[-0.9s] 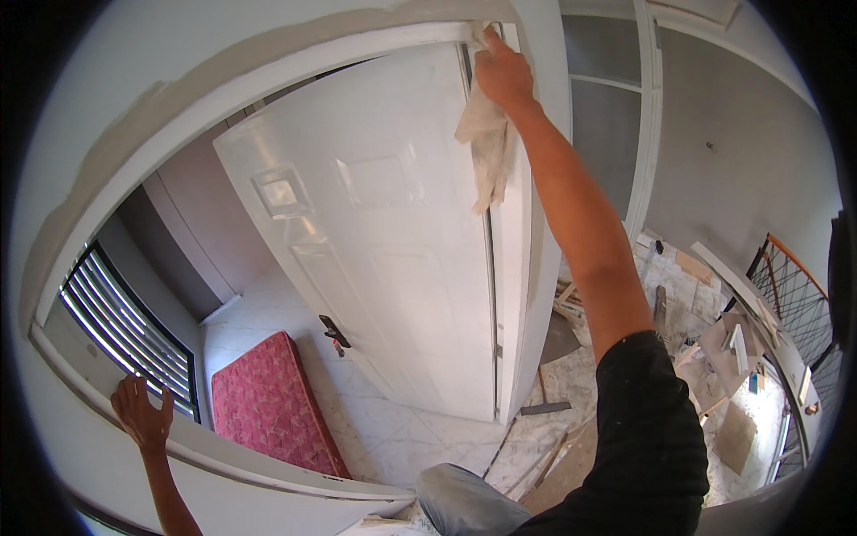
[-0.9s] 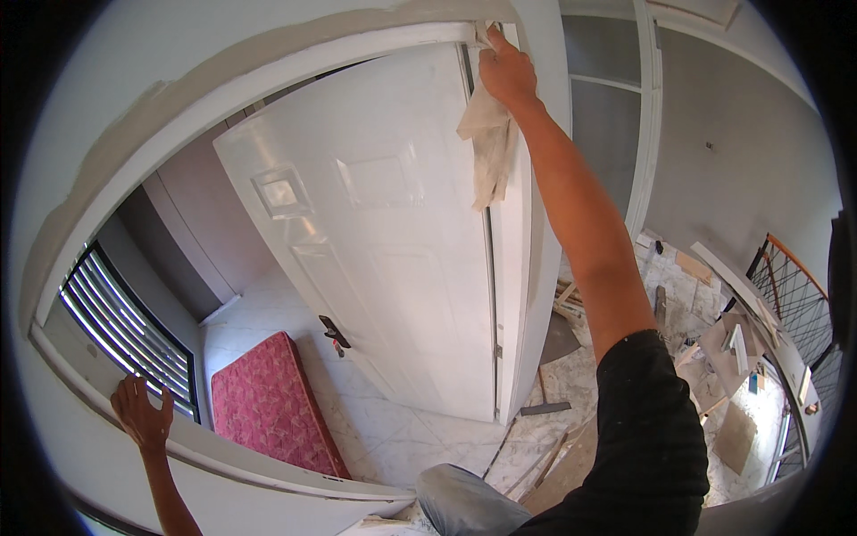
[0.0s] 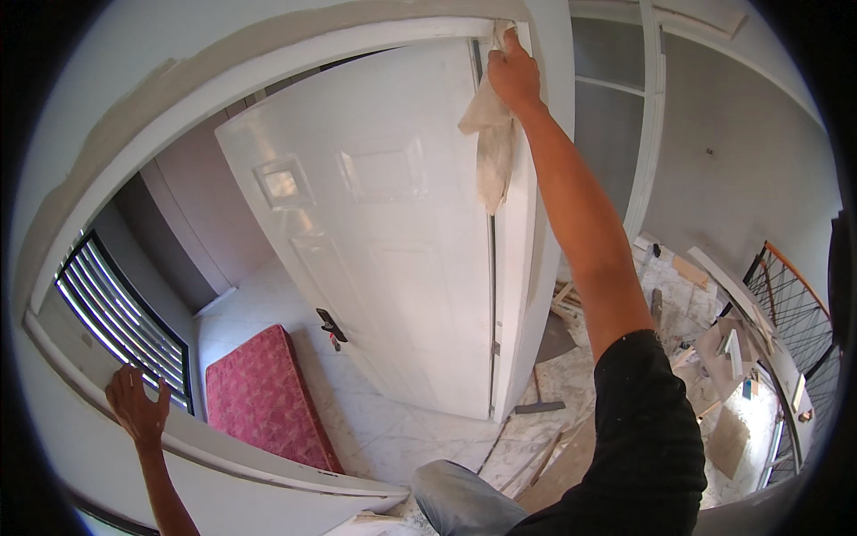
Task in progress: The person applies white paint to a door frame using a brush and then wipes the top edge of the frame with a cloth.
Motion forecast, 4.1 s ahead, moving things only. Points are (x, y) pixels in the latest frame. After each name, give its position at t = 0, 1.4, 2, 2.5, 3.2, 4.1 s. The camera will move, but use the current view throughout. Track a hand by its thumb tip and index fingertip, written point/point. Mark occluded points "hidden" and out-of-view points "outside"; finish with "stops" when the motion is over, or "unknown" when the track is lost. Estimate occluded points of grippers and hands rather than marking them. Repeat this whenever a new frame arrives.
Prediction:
beige wiping cloth: (493, 134) (423, 157) (419, 154) (400, 159) (295, 171) (340, 186)
left hand: (152, 383)/(135, 372) (153, 383)/(135, 373) (154, 384)/(136, 373) (157, 383)/(138, 370) (161, 380)/(140, 367) (166, 366)/(147, 349)
right hand: (488, 54)/(501, 28) (391, 71)/(410, 37) (400, 63)/(413, 34) (371, 72)/(394, 31) (263, 113)/(283, 60) (262, 101)/(261, 69)

